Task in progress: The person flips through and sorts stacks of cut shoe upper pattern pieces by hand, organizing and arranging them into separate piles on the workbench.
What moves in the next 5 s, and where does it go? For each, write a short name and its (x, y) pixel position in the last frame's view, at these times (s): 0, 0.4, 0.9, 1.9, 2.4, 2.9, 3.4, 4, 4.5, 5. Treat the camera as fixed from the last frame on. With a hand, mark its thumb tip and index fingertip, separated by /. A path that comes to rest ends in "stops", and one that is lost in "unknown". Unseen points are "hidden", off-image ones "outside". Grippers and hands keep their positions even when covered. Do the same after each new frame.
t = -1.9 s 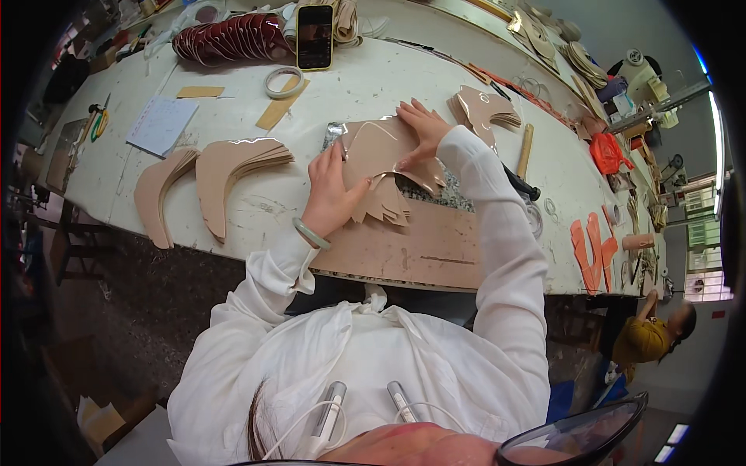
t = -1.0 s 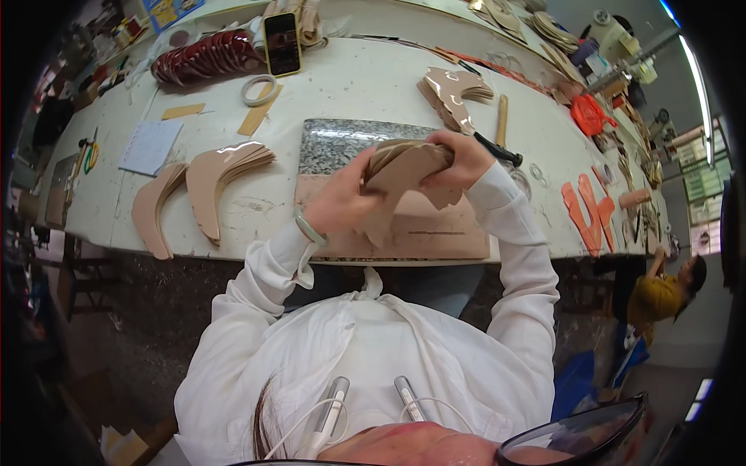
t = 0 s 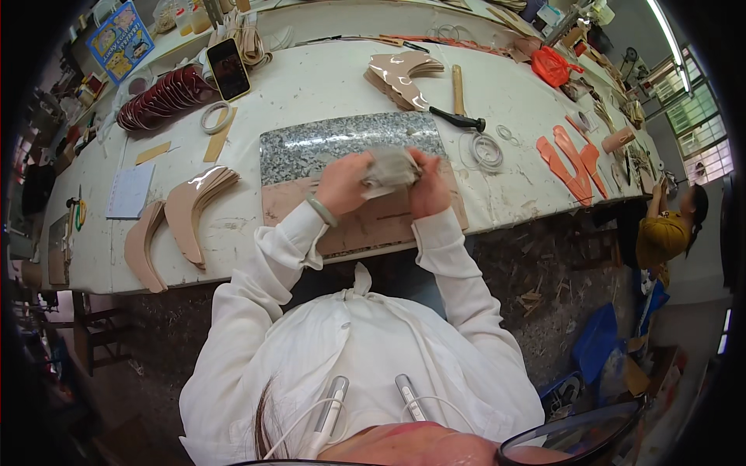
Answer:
thick stack of large beige scalloped shoe upper pieces: (390, 171) (354, 172) (322, 150) (335, 159) (336, 152) (337, 154) (353, 155) (369, 164) stops
left hand: (387, 193)/(388, 169) (357, 194)/(348, 158) (337, 173)/(349, 166) (347, 183)/(350, 170) (349, 181)/(351, 168) (346, 174)/(351, 164) (356, 175)/(361, 167) (364, 170)/(378, 181) (358, 169)/(378, 181) (366, 172)/(381, 181)
right hand: (432, 161)/(420, 147) (417, 185)/(407, 151) (356, 179)/(359, 135) (376, 192)/(385, 151) (366, 197)/(375, 150) (375, 187)/(385, 146) (384, 193)/(376, 166) (386, 202)/(387, 172) (373, 211)/(383, 179) (383, 208)/(386, 179)

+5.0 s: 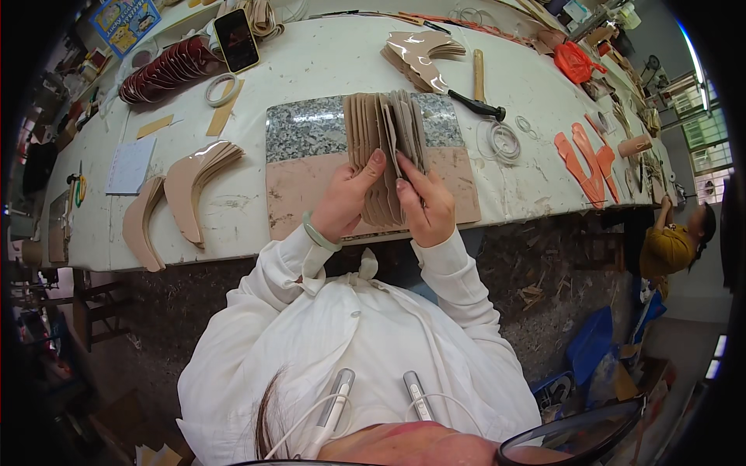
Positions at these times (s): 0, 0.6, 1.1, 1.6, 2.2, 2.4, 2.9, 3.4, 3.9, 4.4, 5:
thick stack of large beige scalloped shoe upper pieces: (384, 142) (385, 144) (388, 143) (380, 147) (321, 157) (320, 152) (155, 188) (115, 288) (125, 271) (150, 225) (186, 198)
stack of glossy beige boomerang-shaped pieces: (186, 175) (186, 175) (186, 175) (186, 175) (186, 175) (186, 175) (186, 175) (187, 186) (185, 192) (186, 131) (309, 45)
left hand: (380, 153)/(395, 162) (371, 148)/(394, 152) (376, 154)/(400, 156) (388, 179)/(402, 193) (324, 178)/(335, 176) (319, 193)/(330, 190) (166, 241)/(168, 226) (128, 312)/(117, 271) (134, 297)/(127, 260) (150, 254)/(158, 238) (186, 220)/(186, 212)
right hand: (395, 192)/(400, 161) (389, 194)/(398, 161) (386, 197)/(400, 160) (383, 210)/(390, 164) (356, 232)/(349, 174) (333, 235)/(327, 192) (241, 215)/(214, 178) (222, 186)/(216, 156) (218, 179)/(210, 159) (236, 113)/(213, 93) (344, 32)/(331, 23)

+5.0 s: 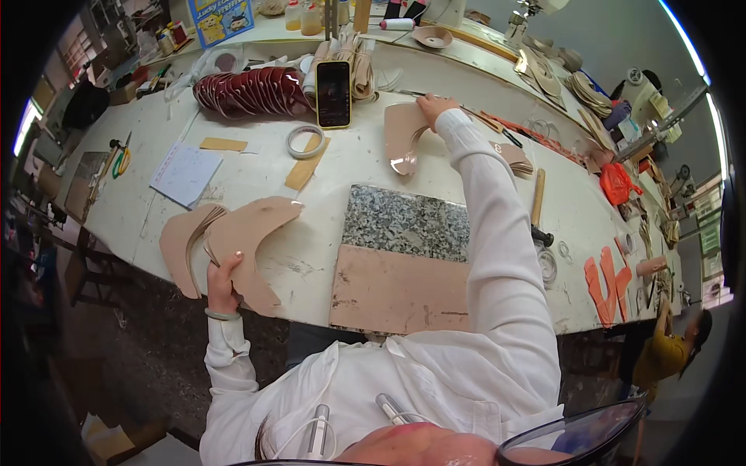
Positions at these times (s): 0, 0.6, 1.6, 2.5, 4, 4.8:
thick stack of large beige scalloped shoe upper pieces: (242, 235) (250, 235) (274, 237) (242, 240) (232, 242) (232, 242)
stack of glossy beige boomerang-shaped pieces: (403, 126) (407, 128) (407, 128) (407, 128) (398, 110) (420, 150)
thinner stack of glossy beige scalloped shoe upper pieces: (512, 158) (512, 158) (477, 152) (484, 156) stops
left hand: (237, 258)/(237, 248) (241, 260)/(238, 248) (263, 255)/(260, 240) (261, 264)/(219, 241) (313, 298)/(306, 271) (342, 309)/(344, 288)
right hand: (433, 119)/(423, 105) (455, 148)/(478, 129) (469, 161)/(490, 136) (434, 271)/(434, 240) (399, 145)/(409, 141) (428, 157)/(450, 152)

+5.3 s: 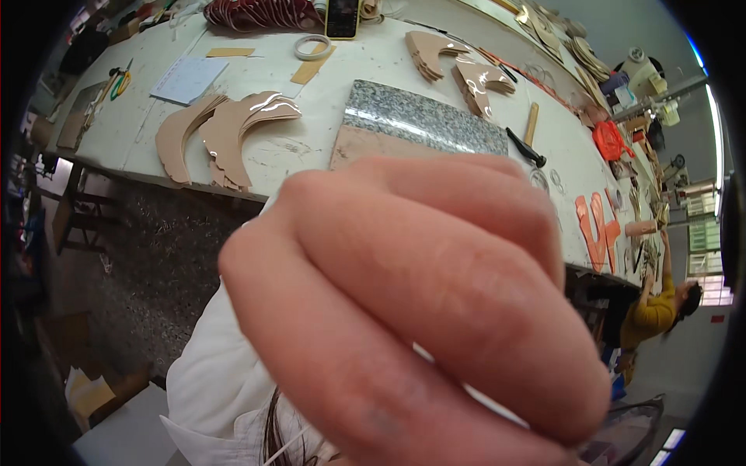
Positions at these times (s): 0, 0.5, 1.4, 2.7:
stack of glossy beige boomerang-shaped pieces: (427, 49) (421, 46) (413, 19) (143, 108)
thinner stack of glossy beige scalloped shoe upper pieces: (478, 80) (467, 75) (480, 40) (199, 55)
left hand: outside (410, 45)/(399, 44) (408, 19)/(406, 26) (139, 103)/(144, 105)
right hand: (497, 224)/(494, 211) (464, 78)/(478, 97) (474, 46)/(473, 56) (186, 56)/(193, 63)

